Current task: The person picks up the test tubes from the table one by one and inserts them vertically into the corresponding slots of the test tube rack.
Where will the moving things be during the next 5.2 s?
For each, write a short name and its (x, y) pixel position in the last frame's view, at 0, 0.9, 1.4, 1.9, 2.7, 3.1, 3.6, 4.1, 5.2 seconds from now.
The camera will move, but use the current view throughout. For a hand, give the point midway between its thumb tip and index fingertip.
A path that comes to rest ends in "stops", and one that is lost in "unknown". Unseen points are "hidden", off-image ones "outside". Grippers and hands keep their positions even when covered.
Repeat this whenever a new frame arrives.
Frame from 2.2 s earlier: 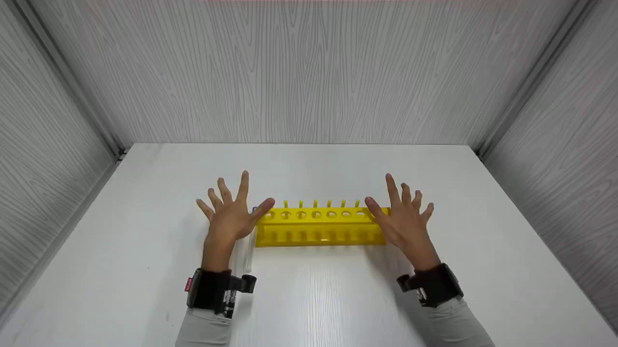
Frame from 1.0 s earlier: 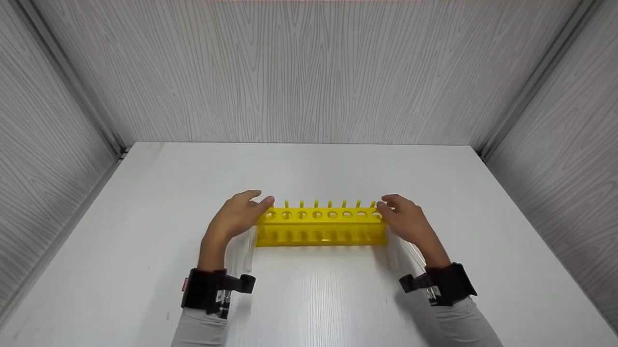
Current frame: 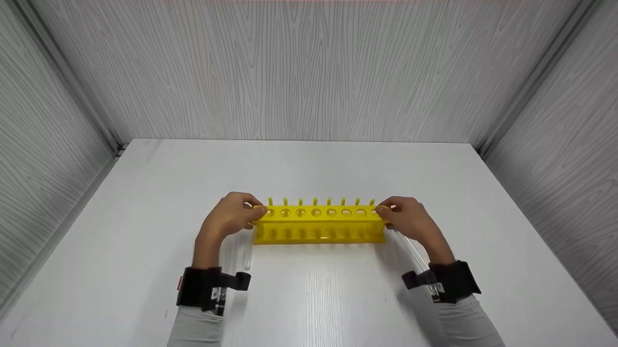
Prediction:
right hand: (373, 204) (374, 205) (379, 199) (397, 204) (400, 234) (402, 236) (402, 234) (403, 232) (401, 227)

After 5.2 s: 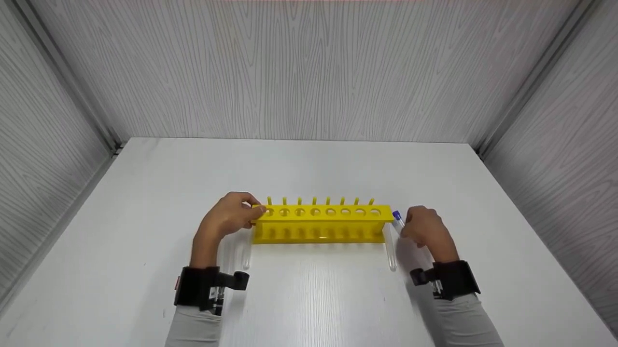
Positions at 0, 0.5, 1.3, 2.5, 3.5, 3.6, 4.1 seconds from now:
clear test tube with blue cap: (410, 238) (408, 232) (403, 217) (400, 197) (398, 191) (397, 192) (389, 198)
right hand: (400, 227) (397, 219) (395, 197) (401, 180) (400, 179) (398, 180) (390, 186)

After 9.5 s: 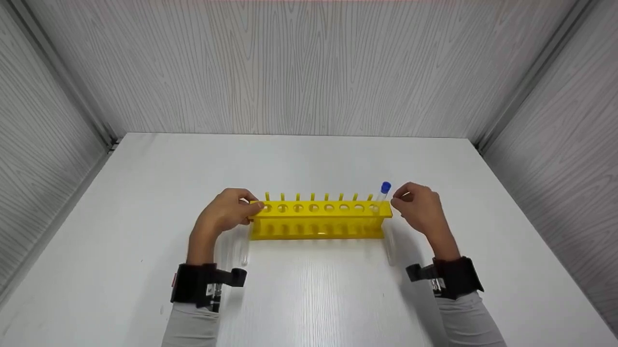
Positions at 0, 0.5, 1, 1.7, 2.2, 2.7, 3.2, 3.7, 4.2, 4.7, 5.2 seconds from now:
right hand: (390, 194) (386, 202) (383, 208) (381, 214) (381, 215) (383, 217) (382, 221) (382, 223) (383, 223) (384, 219) (386, 217)

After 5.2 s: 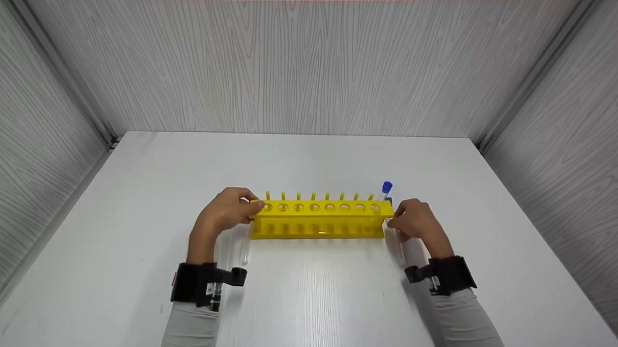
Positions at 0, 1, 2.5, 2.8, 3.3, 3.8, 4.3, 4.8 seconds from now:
clear test tube with blue cap: (397, 232) (399, 225) (401, 211) (400, 210) (397, 209) (390, 211) (383, 212) (381, 208)
right hand: (386, 217) (391, 210) (395, 196) (394, 195) (392, 195) (383, 199) (377, 202) (377, 199)

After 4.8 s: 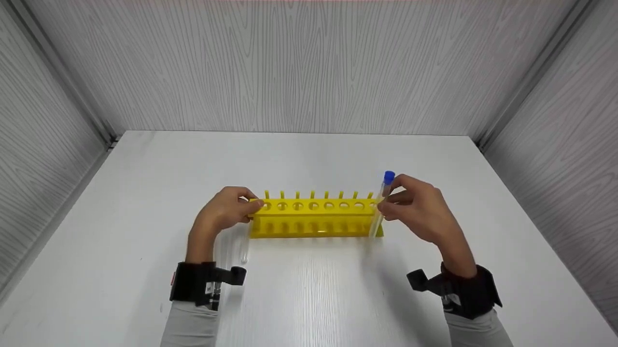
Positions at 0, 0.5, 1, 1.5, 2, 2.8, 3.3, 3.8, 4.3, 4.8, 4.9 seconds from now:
clear test tube with blue cap: (380, 206) (382, 202) (383, 199) (384, 197) (380, 194) (373, 195) (366, 197) (363, 199) (362, 202) stops
right hand: (377, 197) (377, 195) (379, 193) (380, 189) (380, 188) (370, 190) (363, 192) (359, 192) (358, 196) stops

